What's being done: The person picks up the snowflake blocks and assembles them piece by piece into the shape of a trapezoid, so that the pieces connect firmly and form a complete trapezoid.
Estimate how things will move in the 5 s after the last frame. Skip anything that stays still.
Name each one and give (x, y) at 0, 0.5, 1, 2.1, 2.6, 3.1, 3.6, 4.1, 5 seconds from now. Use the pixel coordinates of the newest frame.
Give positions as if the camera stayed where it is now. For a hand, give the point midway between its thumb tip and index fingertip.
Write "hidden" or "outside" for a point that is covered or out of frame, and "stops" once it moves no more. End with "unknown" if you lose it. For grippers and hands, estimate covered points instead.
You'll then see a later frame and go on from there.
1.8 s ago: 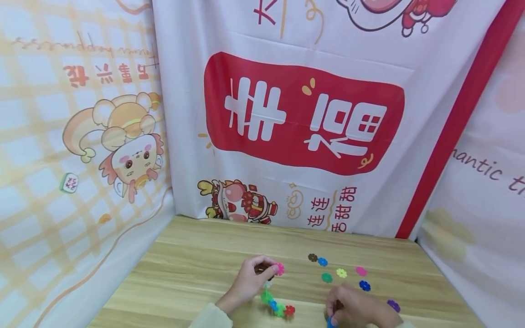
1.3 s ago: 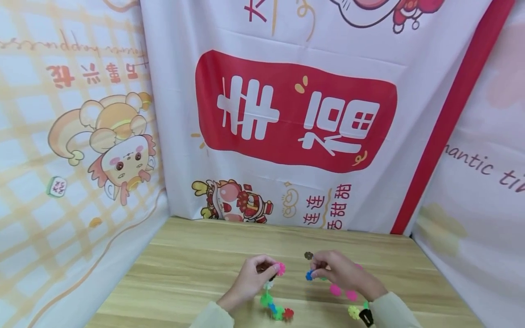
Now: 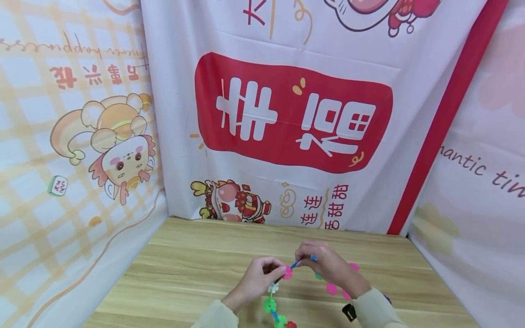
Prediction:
brown snowflake block: hidden hidden hidden (306, 254) (305, 254) (303, 257) (300, 253) (295, 257) (289, 261)
right hand: (293, 264) (292, 265) (292, 265) (297, 258) (301, 257) (300, 254) (297, 252) (292, 255) (286, 260)

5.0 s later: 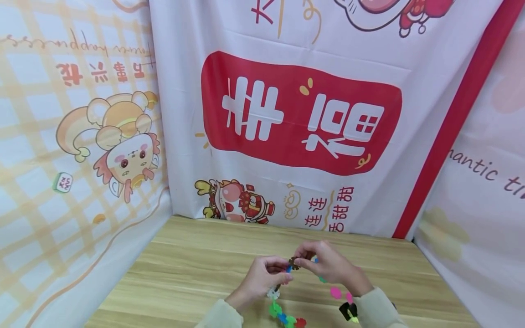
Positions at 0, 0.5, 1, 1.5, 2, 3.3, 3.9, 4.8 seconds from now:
multicolored snowflake block chain: (275, 302) (274, 304) (274, 304) (272, 303) (271, 303) (268, 303) (267, 303) (264, 307)
blue snowflake block: (289, 269) (290, 270) (282, 275) hidden hidden hidden hidden (269, 280)
brown snowflake block: (294, 263) (293, 265) (287, 267) (285, 265) (284, 264) (281, 265) (279, 266) hidden
dark green snowflake block: (322, 279) (322, 279) (322, 279) (322, 279) (323, 278) (291, 262) (285, 262) (279, 263)
left hand: (288, 270) (288, 269) (282, 264) stops
right hand: (291, 262) (289, 264) (304, 264) (317, 275) (319, 278) (292, 261) (286, 261) (291, 257)

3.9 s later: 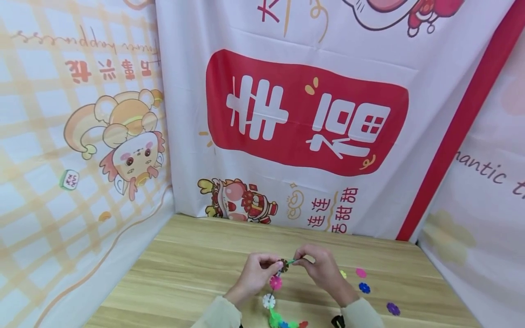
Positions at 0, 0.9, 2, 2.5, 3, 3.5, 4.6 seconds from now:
multicolored snowflake block chain: (271, 302) (267, 307) (266, 308) (267, 307) (269, 304) (268, 303) (278, 311)
blue snowflake block: hidden (272, 279) (270, 278) (271, 278) hidden hidden (277, 290)
brown snowflake block: (283, 266) hidden hidden hidden hidden hidden (277, 280)
blue snowflake block: hidden hidden (324, 263) (323, 260) (299, 256) (291, 257) (289, 265)
right hand: (290, 261) (295, 258) (320, 263) (322, 258) (298, 254) (289, 256) (296, 265)

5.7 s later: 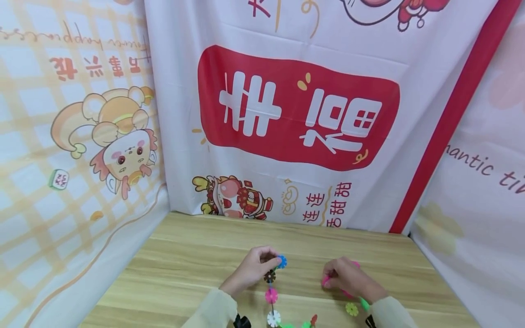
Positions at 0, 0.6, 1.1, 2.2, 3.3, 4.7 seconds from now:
multicolored snowflake block chain: (272, 307) (272, 308) (272, 309) (268, 309) (271, 307) (274, 292)
blue snowflake block: (281, 261) (279, 263) (278, 263) (273, 266) (268, 256) (268, 255)
pink snowflake block: (326, 282) (297, 261) (289, 261) (278, 261) (279, 255) (278, 253)
pink snowflake block: (349, 293) (349, 293) (349, 293) (349, 293) (345, 285) (288, 249)
right hand: (320, 283) (292, 264) (284, 264) (311, 259) (339, 280) (287, 249)

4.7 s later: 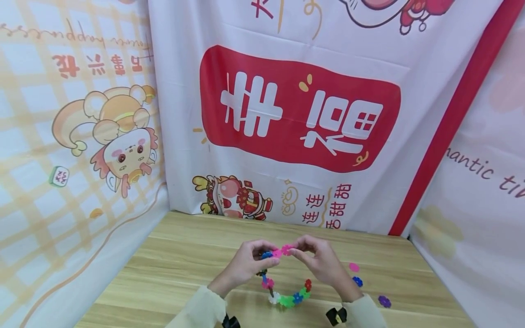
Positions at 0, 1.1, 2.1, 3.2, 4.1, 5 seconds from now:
blue snowflake block: (265, 279) (269, 285) stops
brown snowflake block: (262, 272) (263, 278) (262, 281) stops
blue snowflake block: (267, 255) hidden (264, 266) (262, 268) stops
pink snowflake block: (287, 250) (277, 252) (275, 252) stops
yellow snowflake block: (350, 309) (350, 309) (337, 289) (285, 249) stops
right hand: (286, 250) (322, 270) (333, 287) (284, 246) (281, 249) (318, 249)

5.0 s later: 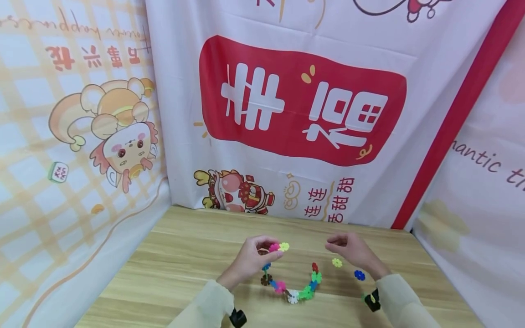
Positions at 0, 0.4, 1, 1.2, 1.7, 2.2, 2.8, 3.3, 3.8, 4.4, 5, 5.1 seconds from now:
yellow snowflake block: (337, 262) (335, 262) (324, 256) (316, 252) (299, 245) (294, 248) (291, 244) stops
light green snowflake block: (367, 298) (367, 298) (367, 298) (367, 298) (367, 298) (367, 298) (367, 298) (367, 298) (368, 299) (343, 267) (304, 248) (303, 246)
right hand: (321, 244) (330, 261) (322, 254) (315, 250) (298, 245) (293, 247) (297, 242) (352, 278) (362, 300) (339, 266) (303, 247) (301, 246)

